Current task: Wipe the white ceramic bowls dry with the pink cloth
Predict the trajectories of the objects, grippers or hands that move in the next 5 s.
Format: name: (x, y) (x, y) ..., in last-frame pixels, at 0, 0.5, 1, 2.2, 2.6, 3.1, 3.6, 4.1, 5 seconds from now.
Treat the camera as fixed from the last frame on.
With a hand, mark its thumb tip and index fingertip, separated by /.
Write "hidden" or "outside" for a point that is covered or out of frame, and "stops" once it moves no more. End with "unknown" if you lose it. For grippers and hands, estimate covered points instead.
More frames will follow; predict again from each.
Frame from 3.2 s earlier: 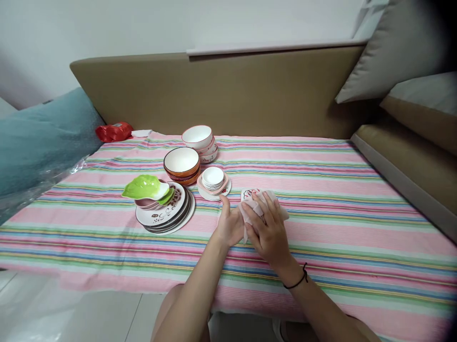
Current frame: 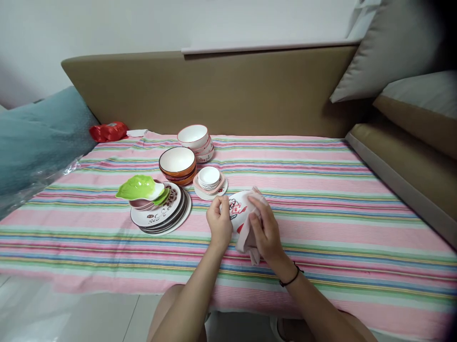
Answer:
white bowl with red rim and pattern: (242, 213) (246, 214) (251, 214) (256, 208) (254, 211) (258, 206) (252, 207) (254, 204) (255, 210)
pink cloth: (250, 230) (253, 230) (254, 231) (269, 226) (264, 227) (269, 224) (263, 222) (268, 225) (264, 227)
left hand: (225, 197)/(226, 211) (231, 198)/(232, 213) (237, 198)/(237, 212) (258, 218)/(250, 194) (252, 216)/(251, 197) (259, 214)/(252, 194) (251, 212)/(250, 194) (255, 210)/(248, 192) (250, 205)/(250, 200)
right hand: (252, 214)/(248, 198) (250, 213)/(244, 199) (259, 208)/(252, 193) (281, 196)/(275, 182) (259, 203)/(252, 190) (284, 192)/(275, 181) (257, 201)/(251, 189) (276, 191)/(268, 186) (262, 201)/(254, 189)

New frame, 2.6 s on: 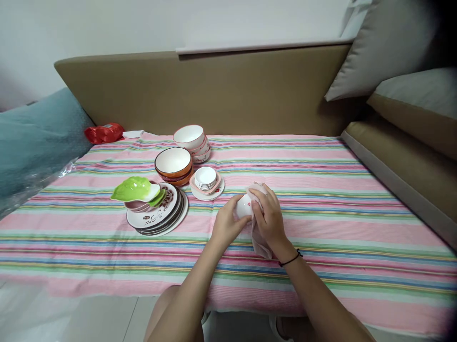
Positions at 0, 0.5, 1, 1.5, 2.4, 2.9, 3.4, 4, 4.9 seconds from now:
pink cloth: (259, 226) (264, 223) (259, 222) (264, 224) (259, 227) (254, 218) (260, 223) (264, 220) (251, 214)
left hand: (248, 216)/(247, 197) (255, 213)/(247, 194) (247, 212)/(246, 193) (250, 209)/(244, 192) (245, 204)/(246, 200) (243, 202)/(246, 205) (246, 204)/(248, 206) (232, 199)/(237, 198) (240, 204)/(243, 204)
right hand: (254, 202)/(247, 190) (278, 191)/(270, 180) (253, 201)/(246, 188) (271, 190)/(263, 185) (257, 201)/(249, 188) (249, 207)/(241, 193) (263, 196)/(257, 183) (276, 191)/(266, 180) (248, 208)/(239, 195)

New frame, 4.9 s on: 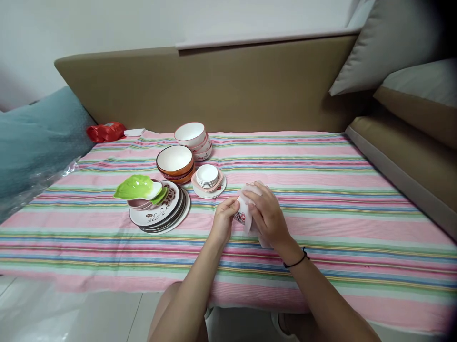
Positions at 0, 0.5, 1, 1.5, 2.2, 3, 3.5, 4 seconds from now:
white bowl with red rim and pattern: (245, 207) (245, 198) (245, 200) (244, 198) (232, 196) (243, 205) (240, 205) (237, 199)
pink cloth: (253, 212) (265, 224) (269, 219) (260, 220) (251, 212) (254, 212) (257, 207) (257, 210)
left hand: (242, 202)/(245, 202) (223, 194)/(227, 191) (220, 195)/(227, 185) (222, 198)/(229, 187) (213, 194)/(220, 184) (234, 196)/(240, 194) (229, 196)/(230, 196) (218, 195)/(226, 185)
right hand: (251, 206)/(241, 194) (275, 195)/(267, 188) (282, 195)/(274, 184) (265, 213)/(265, 192) (249, 223)/(235, 216) (249, 211)/(241, 194) (239, 228)/(223, 221) (252, 229)/(237, 227)

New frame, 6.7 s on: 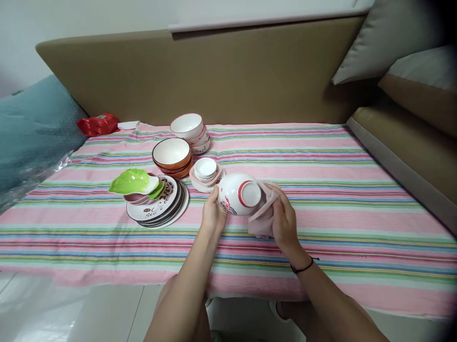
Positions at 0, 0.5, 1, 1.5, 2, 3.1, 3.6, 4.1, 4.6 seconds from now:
white bowl with red rim and pattern: (239, 195) (239, 196) (238, 198) (236, 192) (233, 187) (236, 196) (231, 190) (236, 191) (237, 194)
pink cloth: (264, 213) (256, 213) (253, 210) (251, 201) (251, 199) (256, 206) (252, 198) (258, 206) (257, 208)
left hand: (219, 183)/(226, 180) (223, 184)/(229, 182) (222, 186)/(229, 184) (216, 190)/(227, 181) (210, 188)/(220, 180) (221, 182)/(225, 179) (212, 185)/(222, 176) (214, 185)/(222, 176) (219, 183)/(225, 177)
right hand: (275, 196)/(264, 185) (263, 201)/(255, 183) (252, 211)/(239, 195) (248, 212)/(237, 199) (251, 209)/(248, 191) (259, 209)/(246, 192) (254, 213)/(237, 202) (261, 208)/(251, 189) (262, 210)/(250, 190)

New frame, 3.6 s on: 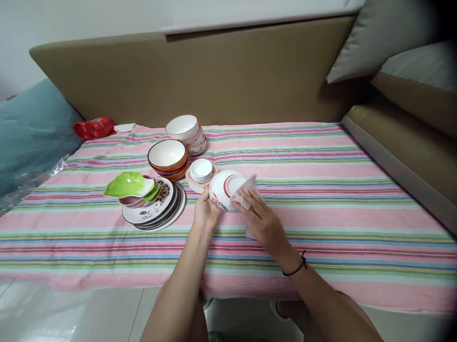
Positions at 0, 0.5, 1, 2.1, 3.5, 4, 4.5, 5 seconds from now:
white bowl with red rim and pattern: (228, 191) (232, 191) (233, 194) (234, 199) (247, 201) (251, 209) (240, 195) (247, 200)
pink cloth: (247, 199) (253, 206) (252, 208) (257, 215) (315, 195) (320, 190) (316, 190) (315, 189)
left hand: (208, 186)/(218, 177) (210, 186)/(218, 177) (215, 184)/(221, 178) (221, 185)/(225, 187) (255, 211)/(226, 187) (237, 209)/(239, 207) (231, 191)/(237, 194) (232, 188)/(244, 199)
right hand: (249, 213)/(232, 203) (257, 208)/(245, 190) (257, 211)/(245, 191) (258, 204)/(254, 201) (346, 179)/(336, 178) (354, 178)/(342, 173) (345, 179)/(334, 176) (344, 178)/(332, 174)

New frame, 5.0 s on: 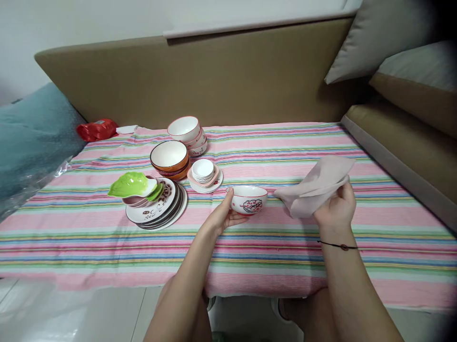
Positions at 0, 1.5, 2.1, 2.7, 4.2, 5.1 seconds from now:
pink cloth: (315, 188) (268, 215) (289, 207) (299, 211) (297, 203) (335, 185)
left hand: (233, 188)/(245, 199) (236, 189)/(236, 183) stops
right hand: (344, 176)/(331, 173) (245, 223)/(244, 200) (305, 176)/(291, 179) (320, 186)/(322, 188) (326, 176)/(319, 182) (396, 170)/(369, 168)

